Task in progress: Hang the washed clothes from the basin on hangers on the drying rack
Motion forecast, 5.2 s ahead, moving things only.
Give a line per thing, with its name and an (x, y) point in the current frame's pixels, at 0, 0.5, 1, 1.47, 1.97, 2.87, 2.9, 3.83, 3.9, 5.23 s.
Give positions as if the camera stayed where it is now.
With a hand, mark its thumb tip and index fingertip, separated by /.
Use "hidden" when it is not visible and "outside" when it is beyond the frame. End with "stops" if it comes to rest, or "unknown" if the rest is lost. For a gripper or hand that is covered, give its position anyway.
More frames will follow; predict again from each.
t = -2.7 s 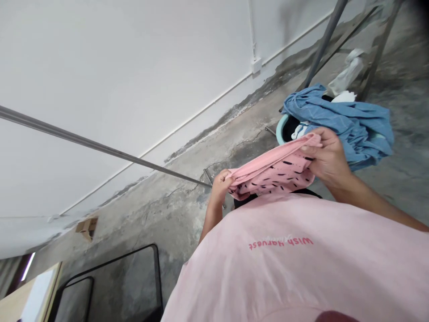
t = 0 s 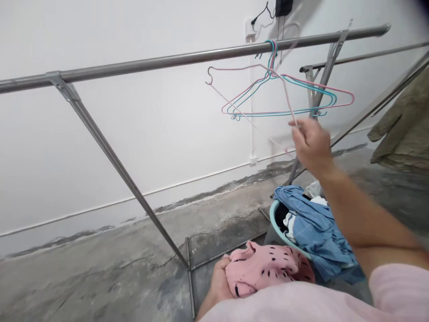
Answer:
pink sweater with black dashes: (267, 268) (265, 254) (257, 242) (274, 243) (264, 245) (263, 239) (267, 234) (260, 242) (272, 236) (264, 231)
pale pink hanger: (258, 94) (264, 237) (302, 216) (329, 215) (262, 206) (273, 214) (274, 214) (273, 214) (273, 214) (229, 195)
left hand: (237, 266)/(239, 263) (238, 260)/(238, 259) (220, 223)/(224, 218) (244, 245)/(244, 249) (230, 226)/(228, 229) (212, 214)/(216, 211) (213, 214)/(218, 211) (193, 223)/(195, 213) (202, 224)/(202, 210) (227, 213)/(226, 213)
right hand: (294, 133)/(289, 128) (278, 241)/(277, 244) (313, 226)/(310, 232) (333, 184)/(332, 199) (273, 201)/(271, 208) unknown

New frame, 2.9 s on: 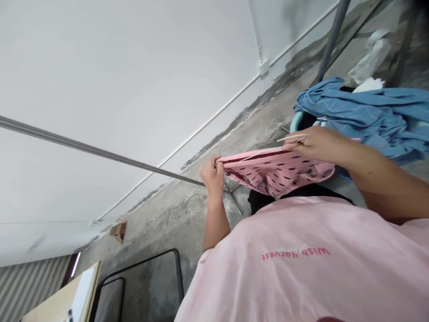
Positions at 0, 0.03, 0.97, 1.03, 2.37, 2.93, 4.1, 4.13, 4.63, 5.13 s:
pink sweater with black dashes: (276, 172) (276, 172) (276, 170) (285, 170) (272, 172) (216, 174) hidden hidden hidden (138, 160)
pale pink hanger: (284, 145) (285, 145) (280, 143) (279, 143) (230, 137) (174, 129) hidden hidden hidden outside
left hand: (218, 163)/(222, 158) (219, 163)/(224, 158) (205, 175)/(203, 166) (212, 174)/(208, 162) (231, 159)/(232, 157) (180, 187)/(176, 163) unknown

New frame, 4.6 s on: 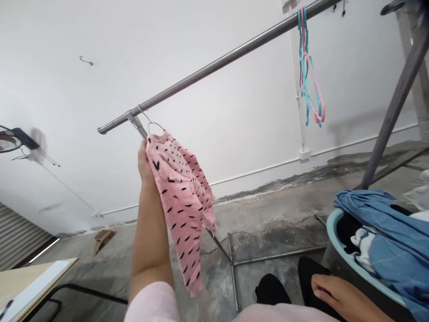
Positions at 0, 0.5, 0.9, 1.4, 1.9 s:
right hand: (314, 289)/(321, 300) (322, 296)/(325, 306) (320, 296)/(321, 302) outside outside

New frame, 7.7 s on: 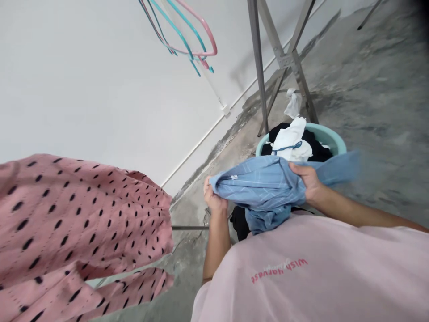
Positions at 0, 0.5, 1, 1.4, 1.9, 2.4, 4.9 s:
blue checked shirt: (271, 186) (286, 191) (269, 197) (278, 205) (273, 202) (272, 204) (229, 179)
turquoise hanger: hidden hidden hidden (139, 10) (114, 2) (145, 17) (274, 160)
left hand: (216, 177)/(220, 183) (253, 225)/(234, 190) (238, 207)/(242, 196) (254, 219)/(264, 209) (248, 221)/(258, 212) (250, 222)/(256, 210) (180, 121)/(186, 112)

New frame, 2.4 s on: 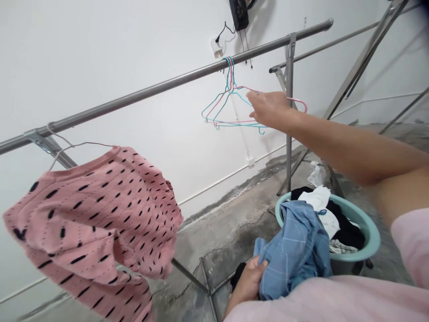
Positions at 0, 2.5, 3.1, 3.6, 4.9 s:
blue checked shirt: (295, 250) (259, 207) (268, 224) (266, 205) (269, 212)
turquoise hanger: (240, 106) (301, 200) (301, 213) (298, 205) (296, 196)
left hand: (269, 262)/(276, 254) (235, 153)/(240, 150) (258, 188)/(262, 179) (221, 166)/(222, 172) (253, 210)/(241, 190)
right hand: (244, 117)/(247, 106) (332, 214)/(346, 235) (301, 205)/(317, 224) (309, 202)/(322, 220) (299, 191)/(314, 206)

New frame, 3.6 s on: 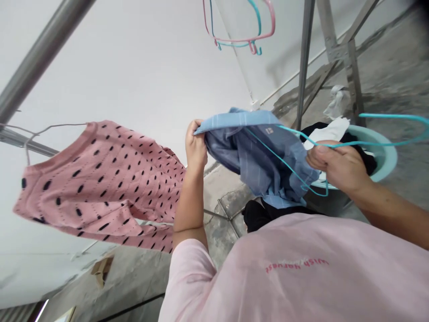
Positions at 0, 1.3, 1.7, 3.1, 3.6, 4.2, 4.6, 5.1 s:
blue checked shirt: (261, 157) (263, 166) (263, 181) (256, 161) (259, 155) (242, 173) (243, 183) (242, 187)
turquoise hanger: (298, 152) (296, 143) (277, 156) (230, 144) (223, 138) (192, 143) (188, 170) (198, 173)
left hand: (202, 122)/(208, 129) (241, 169)/(228, 148) (238, 157)/(229, 163) (191, 155)/(195, 153) (179, 154)/(182, 145) (168, 168)/(175, 166) (179, 190)/(178, 206) (190, 193)/(192, 197)
right hand: (314, 145)/(327, 163) (301, 135)/(319, 150) (283, 152)/(296, 162) unknown

